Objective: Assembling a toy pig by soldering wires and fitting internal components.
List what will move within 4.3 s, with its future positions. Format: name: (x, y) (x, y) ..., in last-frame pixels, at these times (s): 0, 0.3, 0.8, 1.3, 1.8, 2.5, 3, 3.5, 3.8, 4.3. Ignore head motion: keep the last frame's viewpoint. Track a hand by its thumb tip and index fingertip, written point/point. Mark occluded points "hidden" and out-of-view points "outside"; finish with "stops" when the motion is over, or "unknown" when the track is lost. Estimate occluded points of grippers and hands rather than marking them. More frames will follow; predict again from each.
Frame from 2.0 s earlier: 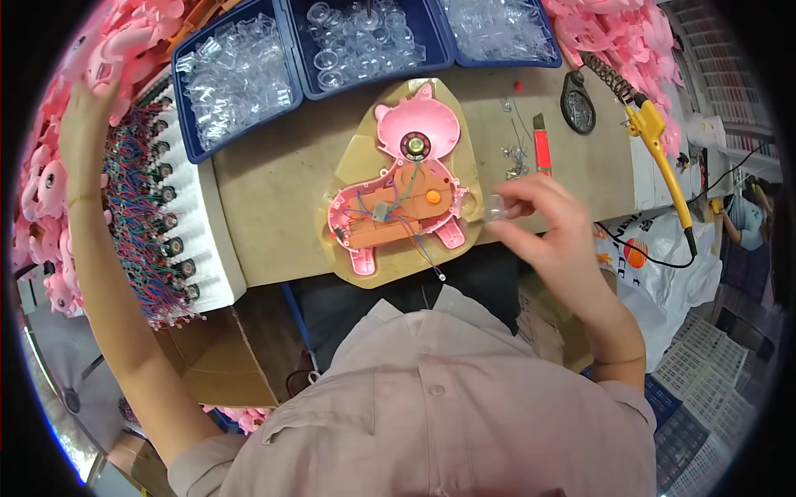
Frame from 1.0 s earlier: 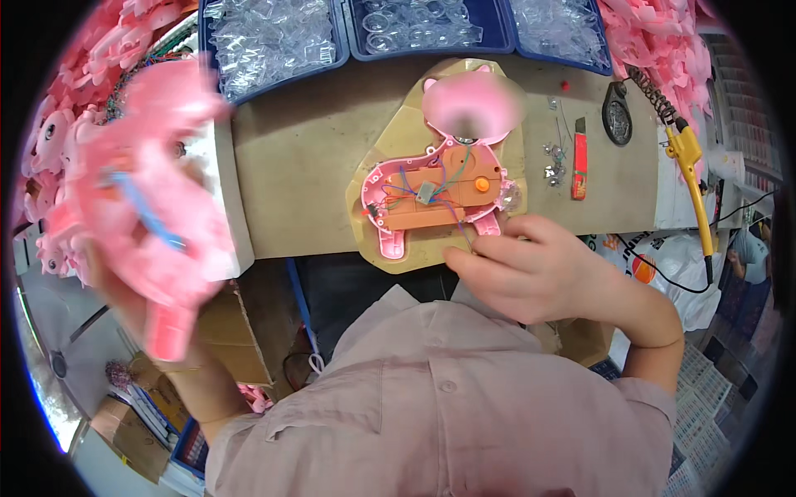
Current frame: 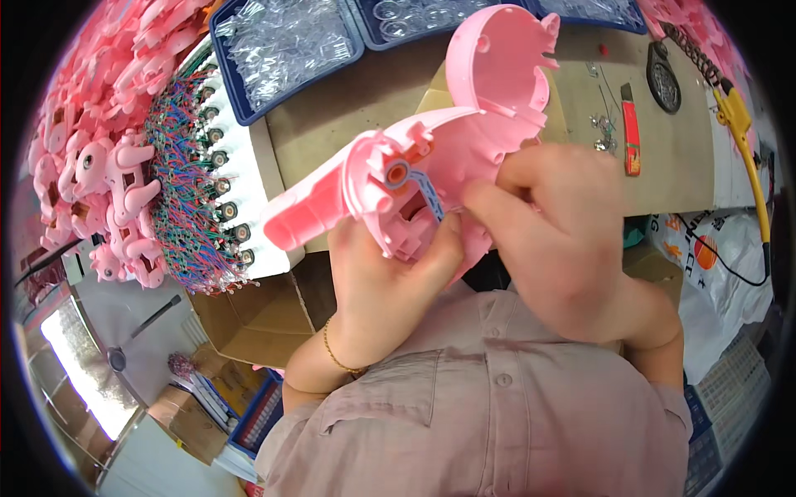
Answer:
pink toy shell half with blue lever: (429, 155) (432, 159) (424, 160) (436, 154) (588, 210) (526, 136) (439, 155) (451, 134) (448, 142) (432, 147)
left hand: (456, 222)/(431, 178) (456, 216)/(431, 169) (459, 219)/(435, 170) (469, 215)/(448, 164) (484, 192)/(520, 138) (469, 230)/(471, 187) (469, 234)/(464, 203) (471, 236)/(492, 186) (459, 248)/(494, 201) (464, 250)/(480, 209)
right hand: (490, 227)/(478, 199) (478, 211)/(474, 190) (476, 204)/(479, 194) (483, 211)/(490, 199) (519, 201)/(459, 128) (509, 157)/(490, 124) (452, 151)/(430, 106) (520, 200)/(534, 183) (551, 75)/(551, 65) (444, 190)/(439, 123)

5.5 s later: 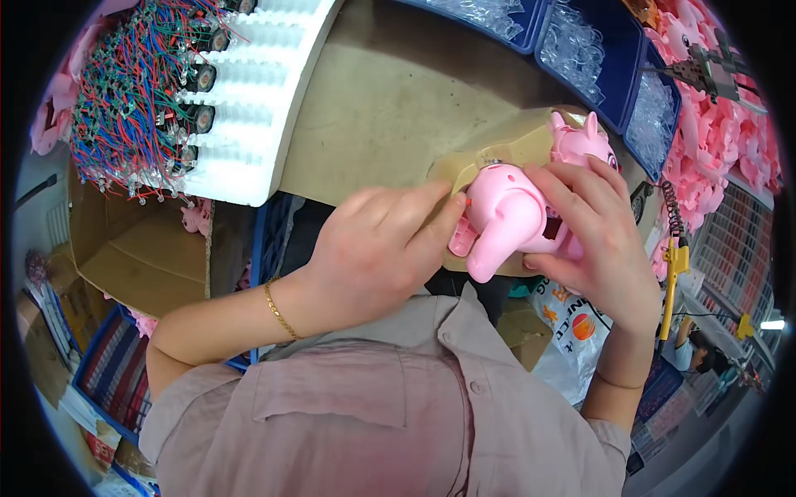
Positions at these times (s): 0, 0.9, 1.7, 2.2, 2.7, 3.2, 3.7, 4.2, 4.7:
pink toy shell half with gearbox and speaker: (465, 234) (465, 234) (465, 234) (465, 234) (555, 207) (588, 295) (581, 317) (654, 259) (632, 242)
pink toy shell half with blue lever: (529, 205) (565, 197) (557, 191) (570, 193) (558, 205) (629, 261) (630, 291) (631, 296) (619, 295)
left hand: (428, 236)/(457, 203) (515, 243)/(573, 194) (527, 250)/(549, 200) (535, 240)/(560, 195) (534, 241)/(541, 179) (536, 300)/(571, 239) (542, 290)/(584, 227) (582, 360)/(647, 203) (539, 337)/(602, 192)
right hand: (541, 261)/(536, 175) (540, 277)/(518, 290) (576, 117)/(575, 126) (649, 115)/(628, 108) (580, 126)/(572, 121) (719, 309)/(683, 224) (732, 330)/(693, 274) (709, 321)/(694, 209) (707, 335)/(699, 211)

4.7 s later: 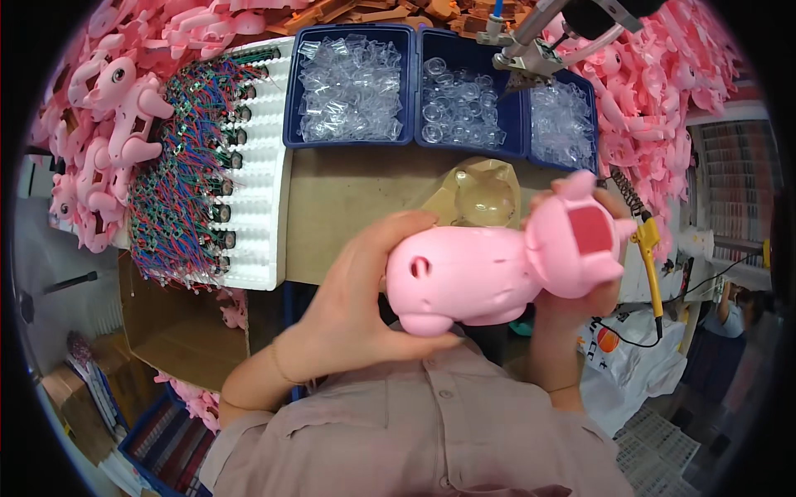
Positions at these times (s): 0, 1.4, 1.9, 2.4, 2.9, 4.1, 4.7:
pink toy shell half with gearbox and speaker: (491, 246) (434, 297) (472, 367) (476, 389) (480, 300) (222, 289) hidden
pink toy shell half with blue lever: (491, 288) (417, 337) (453, 367) (455, 387) (437, 323) (215, 296) hidden
clear plastic dome piece: hidden (478, 378) (479, 421) (481, 437) (518, 291) hidden hidden
left hand: (449, 337)/(433, 226) (441, 397)/(442, 282) (467, 387)/(457, 299) (474, 416)/(483, 364) (416, 350)/(459, 335) (203, 301)/(194, 303) (139, 294)/(139, 292)
right hand: (624, 288)/(587, 184) (472, 409)/(482, 359) (490, 373)/(460, 354) (483, 418)/(454, 385) (508, 258)/(468, 251) (431, 328)/(416, 309) (580, 52)/(577, 60)

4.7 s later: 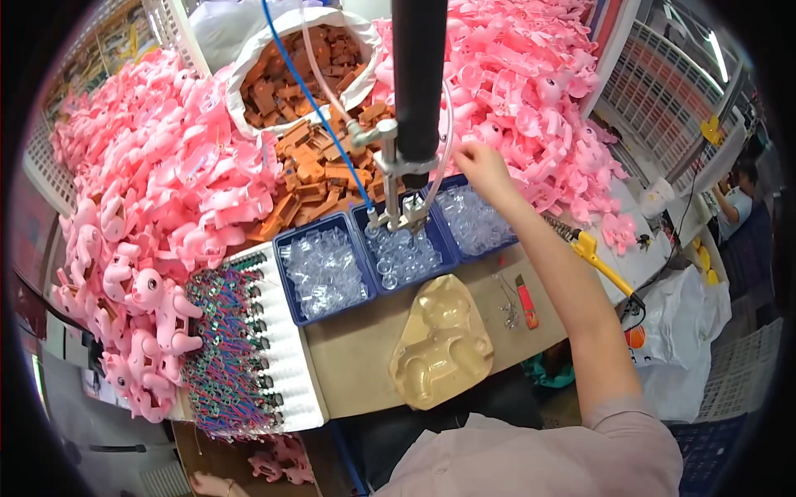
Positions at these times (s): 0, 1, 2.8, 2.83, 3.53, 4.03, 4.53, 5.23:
pink toy shell half: hidden (453, 81) (443, 339) stops
orange gearbox: hidden (319, 158) (477, 387) (467, 377) (417, 335) (437, 326) (457, 363) (456, 342)
left hand: (203, 458)/(201, 456) (321, 160)/(308, 151) (432, 419)/(418, 378) (427, 420)/(412, 380) (404, 351)/(401, 338) (436, 358)/(422, 340) (431, 403)/(445, 365) (461, 371)/(445, 342)
right hand: (462, 160)/(466, 165) (452, 102)/(454, 81) (461, 392)/(456, 372) (462, 386)/(464, 365) (459, 348)/(450, 329) (460, 336)/(467, 316) (487, 369)/(472, 340) (480, 336)/(478, 301)

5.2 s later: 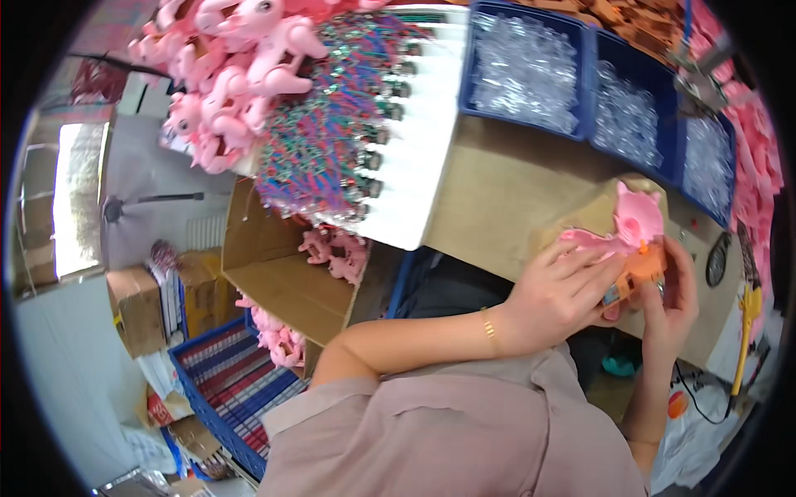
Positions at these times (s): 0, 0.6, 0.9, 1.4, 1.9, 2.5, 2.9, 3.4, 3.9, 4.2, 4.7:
orange gearbox: (637, 271) (612, 261) stops
wire harness with circuit board and speaker: hidden hidden (337, 167) (335, 170) (598, 233) (595, 229) (598, 213) (605, 221) (605, 220) (603, 228) (609, 235)
left hand: (600, 299)/(620, 256) (318, 156)/(308, 154) (339, 162)/(324, 155) (291, 139)/(294, 95) (558, 237)/(559, 216) (580, 251)/(580, 235) (575, 224)/(584, 213) (581, 241)/(581, 231) (580, 237)/(583, 232) (584, 227)/(593, 214) (596, 232)/(596, 209)
right hand: (646, 279)/(664, 237) (679, 268)/(687, 236) (686, 282)/(685, 259) (660, 297)/(653, 278) (667, 227)/(667, 196) (608, 250)/(608, 240) (624, 233)/(625, 224) (604, 234)/(607, 222) (613, 234)/(607, 231) (610, 249)/(623, 250) (651, 238)/(644, 235)

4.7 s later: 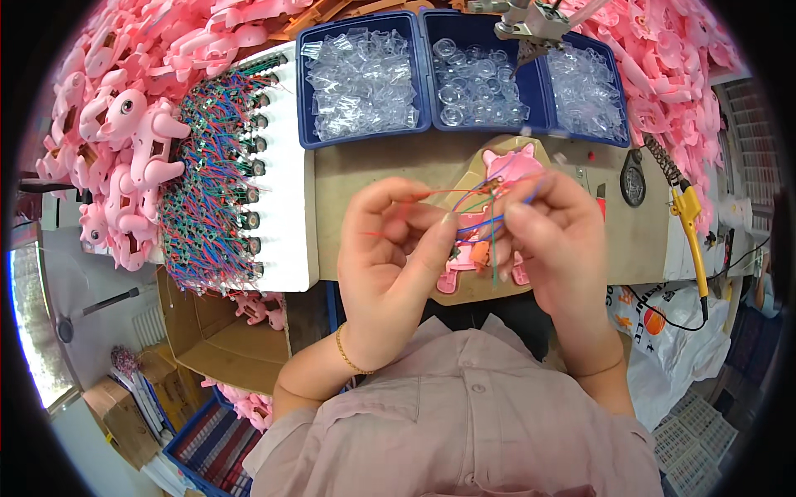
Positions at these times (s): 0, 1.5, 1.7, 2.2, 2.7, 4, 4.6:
wire harness with circuit board and speaker: (463, 221) (445, 211) (446, 223) (456, 232) (442, 234) (435, 246) (314, 225)
left hand: (446, 224)/(441, 201) (416, 208)/(424, 200) (428, 234)/(433, 221) (454, 260)/(460, 242) (421, 240)/(430, 229) (430, 256)/(434, 242) (305, 222)/(313, 212)
right hand: (513, 206)/(506, 205) (475, 285)/(485, 253) (500, 258)/(508, 190) (472, 254)/(476, 237) (475, 329)/(481, 294) (501, 224)/(494, 210) (501, 246)/(499, 216)

